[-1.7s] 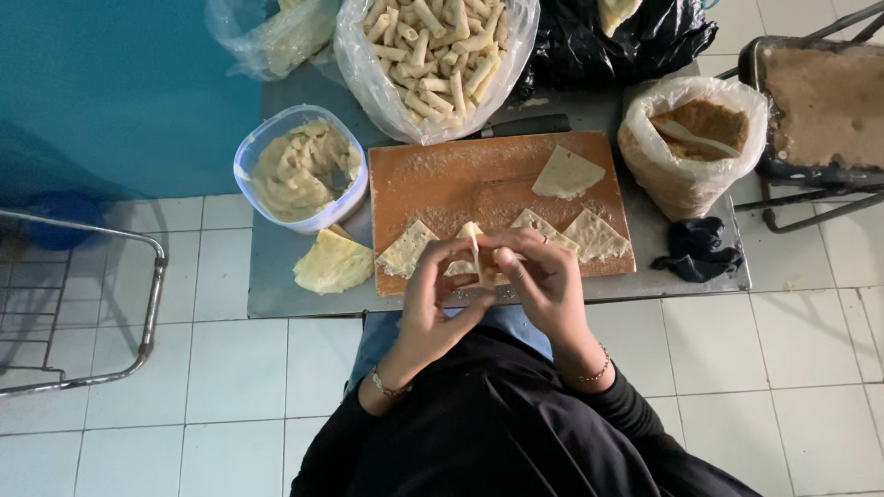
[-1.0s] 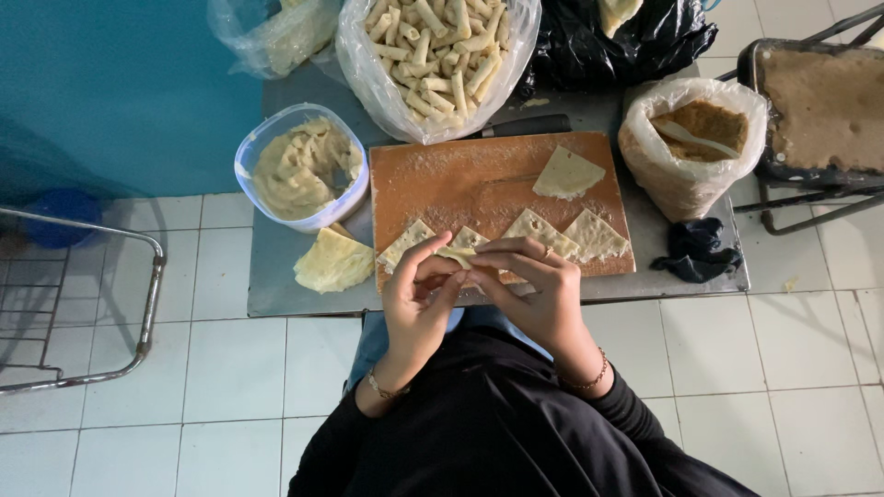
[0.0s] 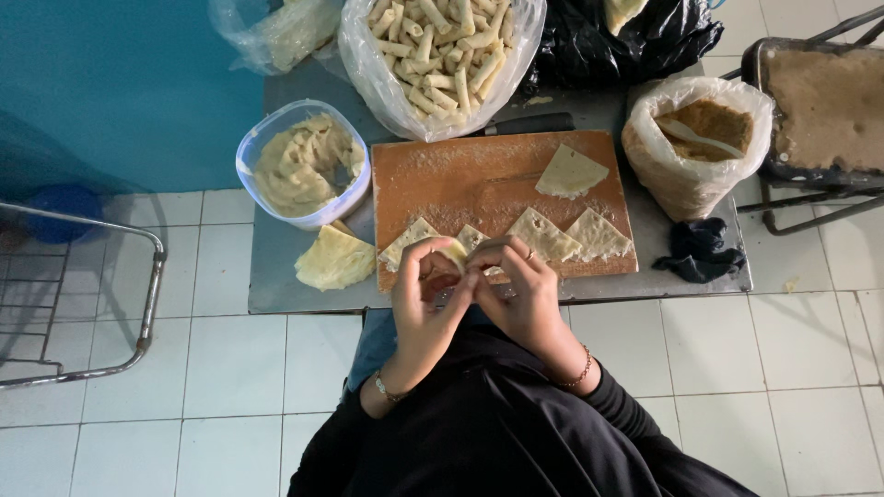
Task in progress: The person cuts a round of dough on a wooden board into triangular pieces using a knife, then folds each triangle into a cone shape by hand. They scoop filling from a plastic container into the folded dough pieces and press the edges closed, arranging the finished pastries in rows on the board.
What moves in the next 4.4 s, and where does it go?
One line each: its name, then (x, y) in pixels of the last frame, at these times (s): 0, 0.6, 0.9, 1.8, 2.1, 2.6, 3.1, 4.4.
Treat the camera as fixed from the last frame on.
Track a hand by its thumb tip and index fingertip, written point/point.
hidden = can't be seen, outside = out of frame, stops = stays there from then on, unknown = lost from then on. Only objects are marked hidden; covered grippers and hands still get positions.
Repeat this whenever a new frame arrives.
triangular dough wrapper: (456, 257) (460, 274) (471, 276) (501, 246) (507, 244) (504, 154) (505, 174) (505, 174)
triangular dough wrapper: hidden hidden hidden (446, 262) (389, 264) (408, 255) (426, 242) (470, 254)
triangular dough wrapper: hidden hidden hidden (441, 263) (385, 265) (404, 257) (422, 242) (468, 256)
left hand: (468, 276)/(451, 243) (456, 281)/(427, 240) (469, 294)/(439, 240) (426, 265)/(401, 250) (379, 262)/(351, 249) (391, 256)/(376, 236) (424, 255)/(409, 230) (472, 282)/(464, 272)
right hand: (477, 270)/(479, 261) (483, 262)/(472, 259) (474, 276)/(481, 262) (532, 233)/(551, 207) (525, 235)/(524, 222) (510, 166)/(511, 163) (454, 266)/(455, 239) (484, 289)/(481, 274)

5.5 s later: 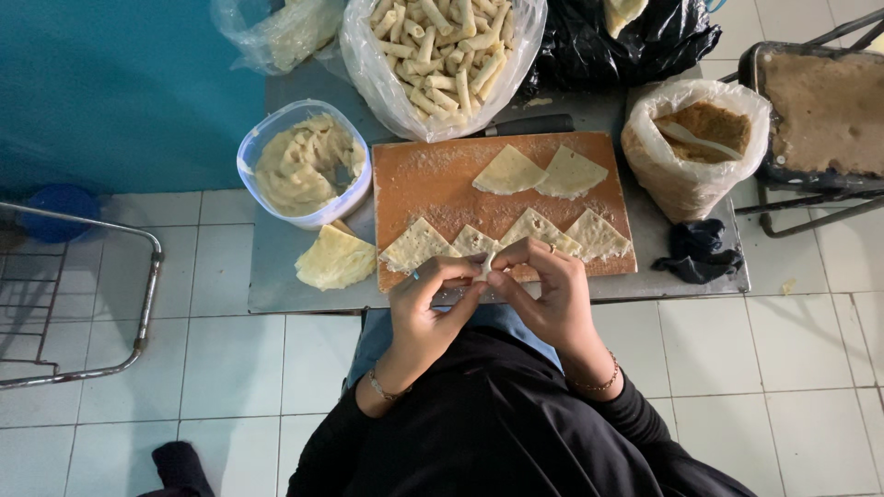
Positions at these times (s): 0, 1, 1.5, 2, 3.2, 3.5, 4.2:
triangular dough wrapper: (486, 265) (479, 268) (473, 264) (501, 244) (445, 181) (439, 184) (415, 192)
triangular dough wrapper: (482, 266) (474, 270) (460, 263) (455, 253) (411, 183) (406, 179) (387, 178)
left hand: (483, 283)/(474, 268) (465, 273)/(457, 262) (477, 279)/(451, 236) (434, 247)/(421, 226) (389, 184)/(391, 176) (389, 191)/(387, 179) (382, 249)/(386, 228)
right hand: (492, 275)/(498, 268) (470, 289)/(482, 265) (483, 267)/(496, 265) (529, 234)/(552, 215) (439, 185)/(445, 175) (429, 201)/(435, 185) (502, 151)/(499, 140)

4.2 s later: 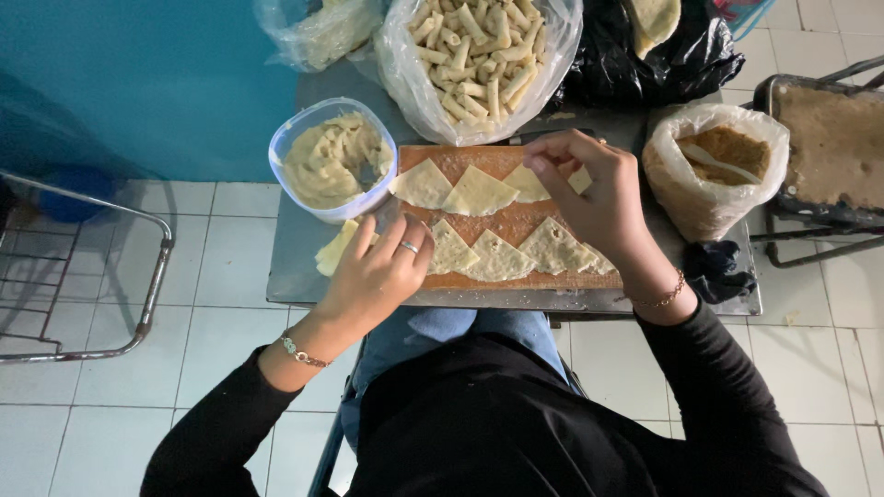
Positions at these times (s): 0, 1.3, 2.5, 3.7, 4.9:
left hand: (407, 248)/(413, 228) (323, 228)/(316, 214) (306, 220)/(282, 196) (441, 232)/(429, 191) (437, 231)/(426, 201)
right hand: (534, 161)/(532, 149) (342, 191)/(337, 180) (321, 177)/(327, 156) (446, 179)/(444, 162) (424, 200)/(418, 160)

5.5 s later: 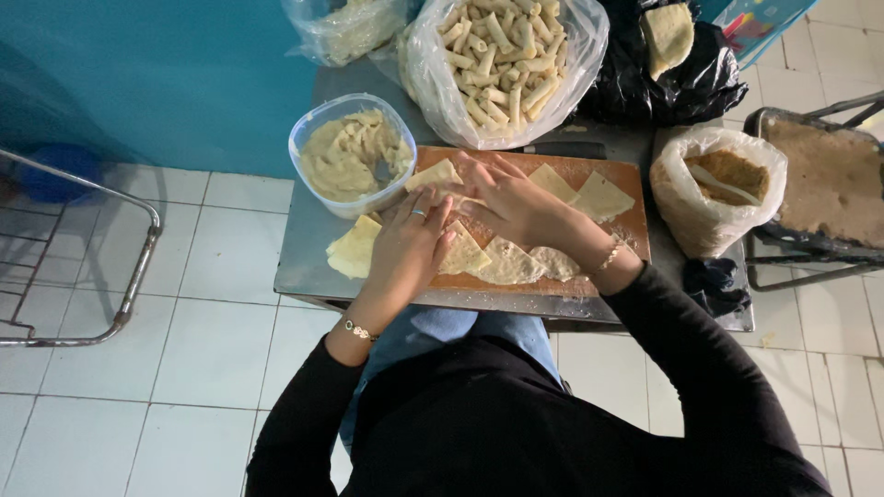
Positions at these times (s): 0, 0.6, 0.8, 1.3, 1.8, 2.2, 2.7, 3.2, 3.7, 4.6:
left hand: (451, 235)/(447, 197) (453, 231)/(445, 195) (450, 231)/(444, 195) (449, 231)/(442, 194) (455, 223)/(446, 197) (472, 236)/(476, 203) (484, 236)/(481, 203) (484, 237)/(480, 204) (484, 235)/(481, 205) (320, 204)/(290, 153)
right hand: (464, 207)/(462, 183) (453, 205)/(449, 162) (452, 205)/(455, 155) (445, 219)/(446, 178) (509, 192)/(515, 171) (511, 204)/(506, 166) (501, 211)/(494, 169) (507, 208)/(495, 189) (499, 227)/(499, 197) (456, 202)/(435, 163)

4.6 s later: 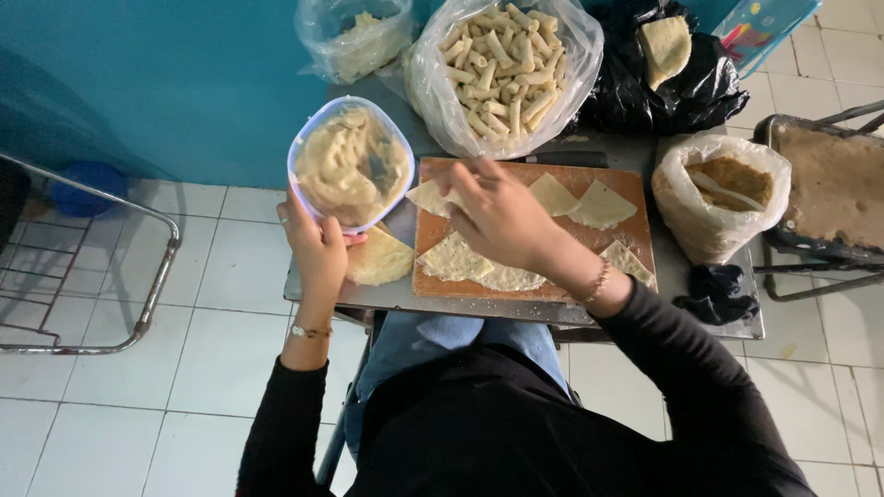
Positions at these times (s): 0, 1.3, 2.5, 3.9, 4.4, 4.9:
left hand: (324, 215)/(296, 166) (345, 218)/(295, 175) (352, 186)/(313, 156) (510, 238)/(534, 212) (527, 235)/(532, 220) (565, 243)/(591, 222)
right hand: (451, 211)/(430, 173) (393, 208)/(392, 185) (576, 183)/(587, 168) (549, 238)/(545, 189) (571, 208)/(571, 178) (638, 186)/(629, 168)

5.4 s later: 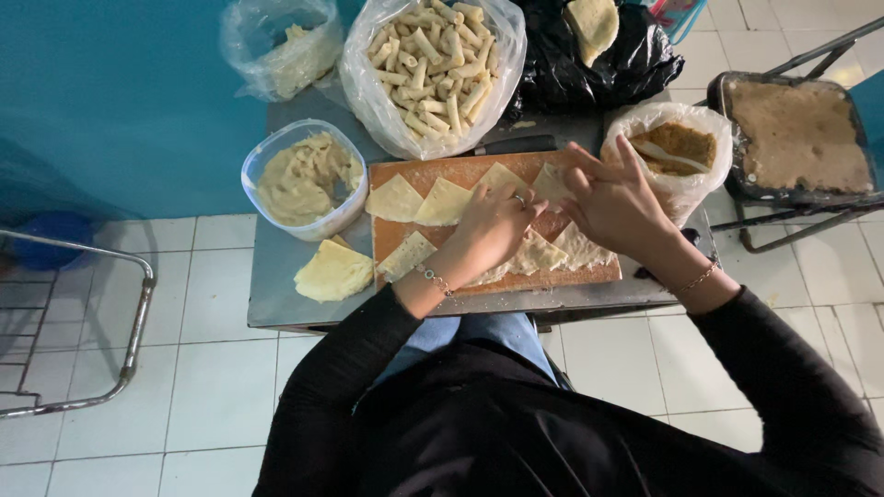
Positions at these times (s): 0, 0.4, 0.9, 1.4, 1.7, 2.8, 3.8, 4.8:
left hand: (525, 223)/(544, 203) (513, 226)/(516, 225) (529, 220)/(535, 214) (551, 287)/(571, 255) (552, 296)/(569, 265) (499, 298)/(512, 270) (542, 295)/(560, 259) (539, 298)/(560, 259)
right hand: (561, 206)/(561, 168) (554, 216)/(546, 176) (558, 204)/(558, 167) (620, 240)/(604, 225) (573, 273)/(575, 241) (517, 311)/(539, 263) (586, 293)/(580, 241) (585, 295)/(595, 260)

